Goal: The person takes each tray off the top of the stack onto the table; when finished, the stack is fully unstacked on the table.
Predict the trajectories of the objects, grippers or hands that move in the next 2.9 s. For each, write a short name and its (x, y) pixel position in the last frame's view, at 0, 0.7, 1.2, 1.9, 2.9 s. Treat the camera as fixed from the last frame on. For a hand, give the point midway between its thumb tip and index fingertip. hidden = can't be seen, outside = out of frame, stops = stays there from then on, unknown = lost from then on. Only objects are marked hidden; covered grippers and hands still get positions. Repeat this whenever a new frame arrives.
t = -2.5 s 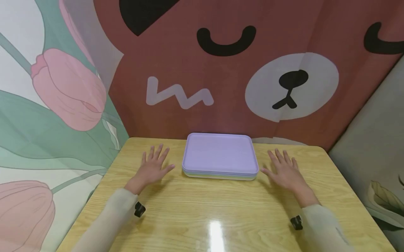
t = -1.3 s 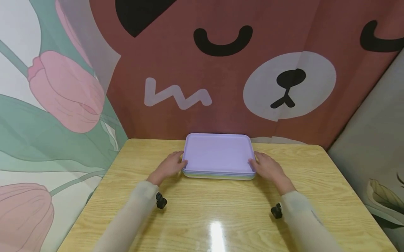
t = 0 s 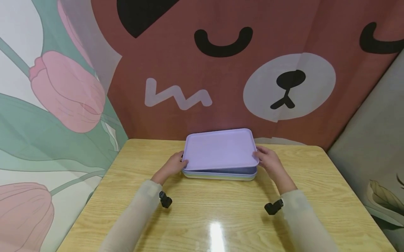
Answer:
purple plastic tray: (220, 150) (226, 150) (238, 152) (249, 152) (266, 155)
right hand: (256, 149) (262, 150) (275, 152) (289, 155) (307, 158)

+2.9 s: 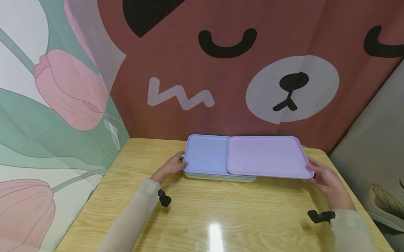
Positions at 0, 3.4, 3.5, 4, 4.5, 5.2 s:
purple plastic tray: (268, 156) (295, 164) stops
right hand: (309, 160) (338, 168) (338, 168) (338, 169) (311, 160) (283, 158)

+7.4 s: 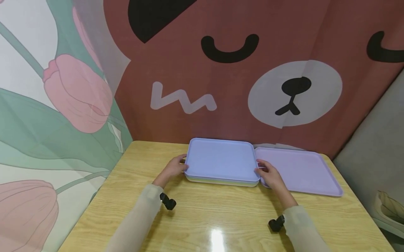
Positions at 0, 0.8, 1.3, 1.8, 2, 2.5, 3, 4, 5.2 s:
blue plastic tray: (222, 160) (215, 158) (210, 157) (200, 156) (196, 156) (187, 156) (181, 155) (169, 155) (154, 153)
left hand: (189, 161) (183, 158) (178, 157) (168, 157) (164, 157) (154, 158) (147, 158) (135, 158) (117, 156)

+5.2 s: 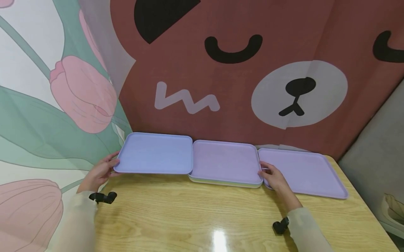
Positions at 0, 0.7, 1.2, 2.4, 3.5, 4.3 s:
left hand: (120, 156) (115, 156) (120, 155) (132, 156) (172, 158) (186, 164)

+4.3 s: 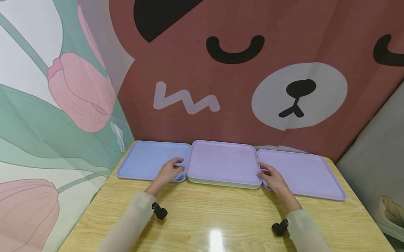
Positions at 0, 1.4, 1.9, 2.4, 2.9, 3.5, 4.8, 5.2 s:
purple plastic tray: (224, 162) (224, 162) (224, 162) (224, 162) (225, 162) (226, 160) (237, 164) (240, 166)
right hand: (260, 168) (260, 168) (260, 169) (261, 168) (262, 166) (263, 163) (277, 169) (281, 172)

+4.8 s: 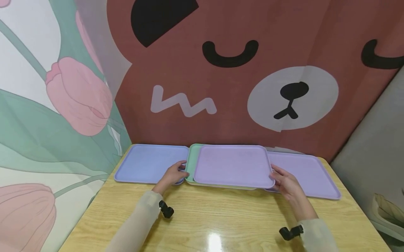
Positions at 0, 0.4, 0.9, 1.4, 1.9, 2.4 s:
purple plastic tray: (234, 165) (237, 168) (243, 171) (250, 176) (258, 181) (268, 185)
right hand: (273, 169) (277, 172) (285, 177) (293, 181) (304, 187) (315, 194)

